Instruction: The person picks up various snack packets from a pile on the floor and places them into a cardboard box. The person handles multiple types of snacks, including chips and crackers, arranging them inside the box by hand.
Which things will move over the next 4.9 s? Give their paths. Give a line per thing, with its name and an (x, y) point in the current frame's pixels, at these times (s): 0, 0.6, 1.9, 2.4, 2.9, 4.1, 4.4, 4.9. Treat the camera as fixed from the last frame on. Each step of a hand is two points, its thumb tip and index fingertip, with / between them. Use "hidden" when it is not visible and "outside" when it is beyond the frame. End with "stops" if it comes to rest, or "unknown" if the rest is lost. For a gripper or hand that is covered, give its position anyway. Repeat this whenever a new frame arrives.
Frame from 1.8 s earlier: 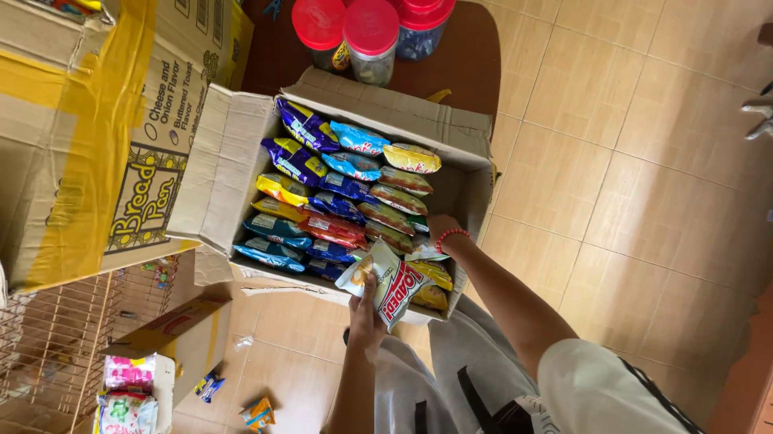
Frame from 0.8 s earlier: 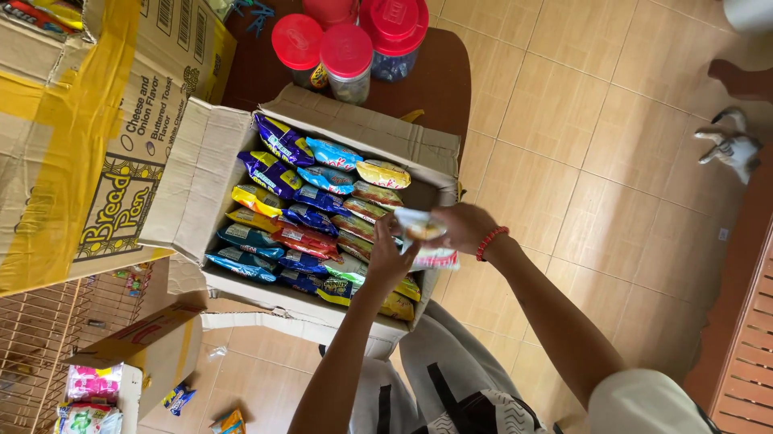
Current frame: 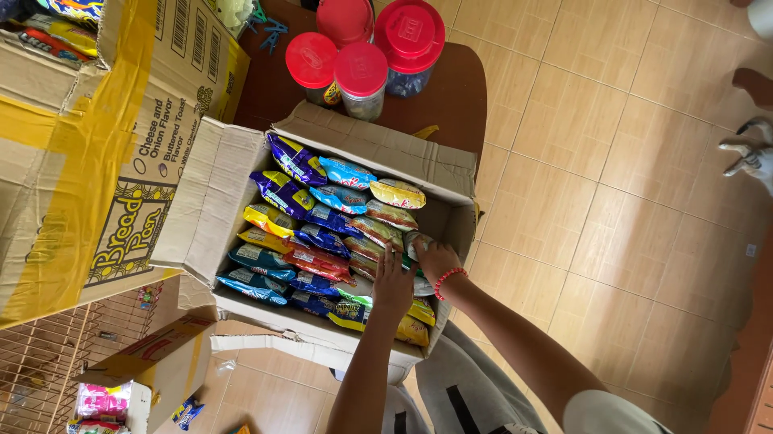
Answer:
left hand: (411, 281)/(413, 264) (385, 306)/(393, 282) outside outside outside outside outside outside
right hand: (425, 257)/(419, 238) (418, 267)/(410, 237) outside outside outside outside outside outside

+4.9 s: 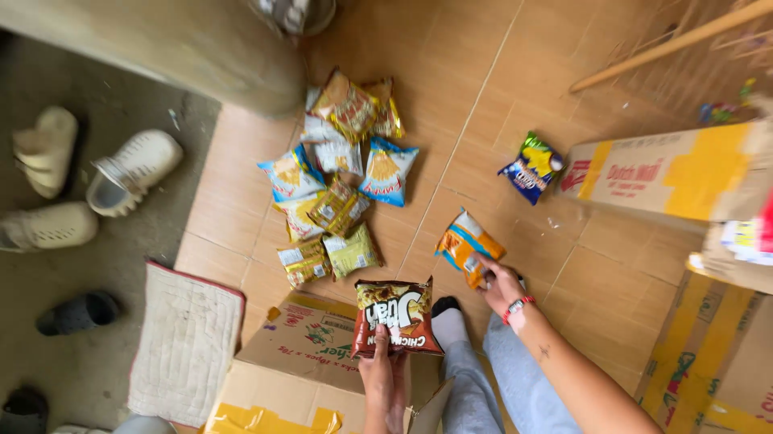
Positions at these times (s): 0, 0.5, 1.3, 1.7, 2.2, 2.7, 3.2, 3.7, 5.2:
orange and blue snack packet: (470, 247) (591, 347) outside outside outside outside outside outside outside
left hand: (379, 330)/(381, 321) outside unknown
right hand: (482, 258)/(478, 257) outside unknown

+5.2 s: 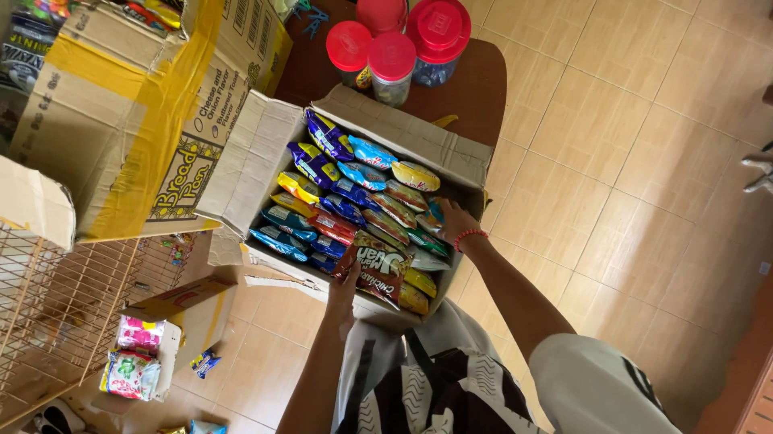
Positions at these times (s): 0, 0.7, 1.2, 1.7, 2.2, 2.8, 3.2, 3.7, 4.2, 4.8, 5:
brown Mang Juan chicharron packet: (376, 268) (382, 255) (392, 248) (437, 220) (458, 190) (436, 180) (429, 181) (434, 174) (452, 173) stops
orange and blue snack packet: (431, 217) (427, 220) (429, 221) (433, 210) (439, 197) stops
left hand: (357, 263)/(355, 260) (363, 262)/(368, 258) (371, 255)/(375, 250) (435, 221)/(428, 204) (445, 224)/(451, 203) (425, 210)/(420, 195) (416, 210)/(418, 192) (384, 230)/(382, 205) (389, 220)/(383, 196) (360, 302)/(352, 281) (308, 376)/(303, 358)
right hand: (440, 227)/(444, 202) (435, 226)/(436, 201) (441, 227)/(437, 204) (469, 250)/(473, 209) (465, 207)/(473, 181) (447, 191)/(446, 173) (436, 187)/(436, 172) (424, 196)/(428, 174) (420, 194)/(423, 169) (382, 290)/(370, 275) (329, 357)/(318, 347)

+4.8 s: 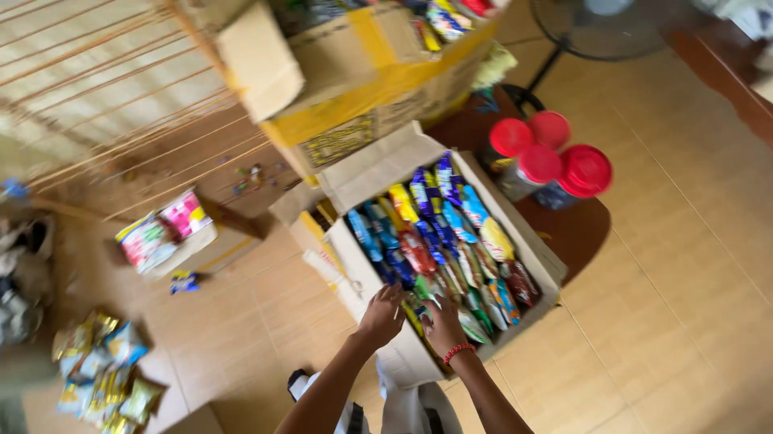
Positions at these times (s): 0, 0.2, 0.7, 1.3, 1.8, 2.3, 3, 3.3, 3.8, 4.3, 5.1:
pale green snack packet: (141, 399) (141, 399) (141, 399) (141, 399) (141, 399) (141, 399) outside outside outside outside outside
gold Crispy Patata packet: hidden (92, 424) (92, 424) (92, 424) (92, 424) (92, 424) (92, 424) (92, 424) (85, 432) outside outside
left hand: (401, 313)/(407, 292) (321, 339)/(328, 321) outside outside outside outside outside outside outside outside outside
right hand: (423, 316)/(423, 298) (356, 334)/(352, 320) (132, 424)/(128, 415) outside outside outside outside outside outside outside outside

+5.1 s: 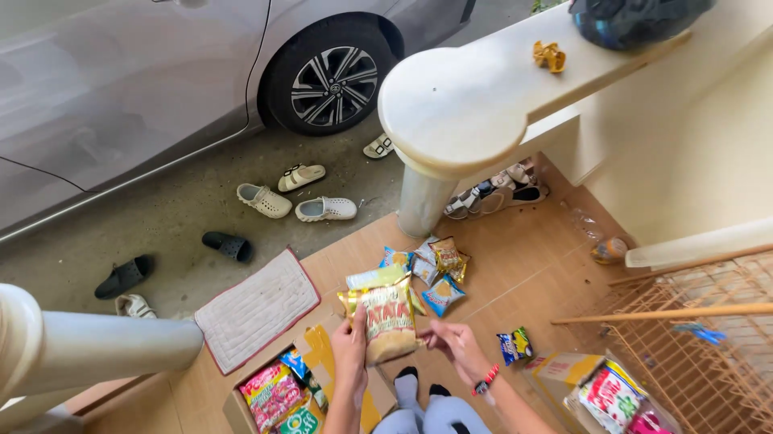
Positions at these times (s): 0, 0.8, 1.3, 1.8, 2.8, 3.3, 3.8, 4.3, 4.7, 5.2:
pale green snack packet: (379, 281) (439, 215) (499, 248) (616, 366) outside outside outside outside outside outside
gold Crispy Patata packet: (385, 319) (451, 267) (462, 303) (551, 397) outside outside outside outside outside outside
left hand: (360, 308)/(372, 312) (453, 245)/(450, 247) (492, 283)/(485, 284) (611, 393)/(597, 396) outside outside outside outside outside outside
right hand: (437, 325)/(434, 345) (496, 241)/(479, 243) (521, 285)/(518, 287) (640, 431)/(637, 424) outside outside outside outside outside outside

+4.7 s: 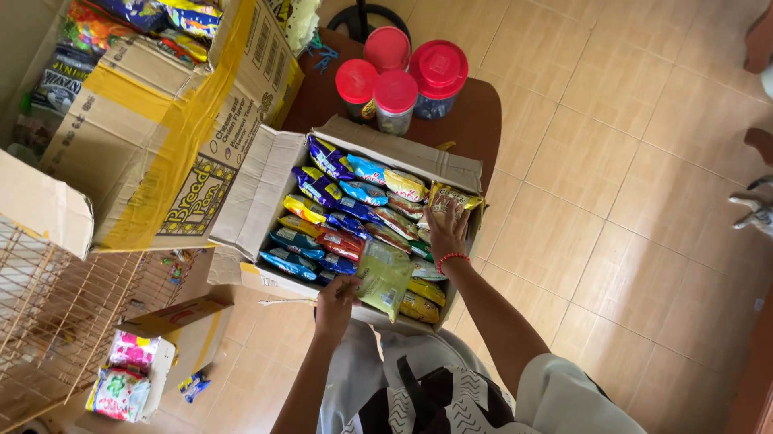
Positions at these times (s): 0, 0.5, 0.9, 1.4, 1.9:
pale green snack packet: (384, 277) (414, 277) (428, 252) (426, 253) (421, 263)
left hand: (352, 288)/(360, 283) (392, 256)/(396, 256) (406, 275)/(419, 258) (416, 303)/(424, 287) (319, 364)/(319, 349)
right hand: (434, 233)/(426, 204) (419, 261)/(422, 225) (450, 255)/(450, 233) (440, 276)/(424, 243) (415, 293)/(408, 262)

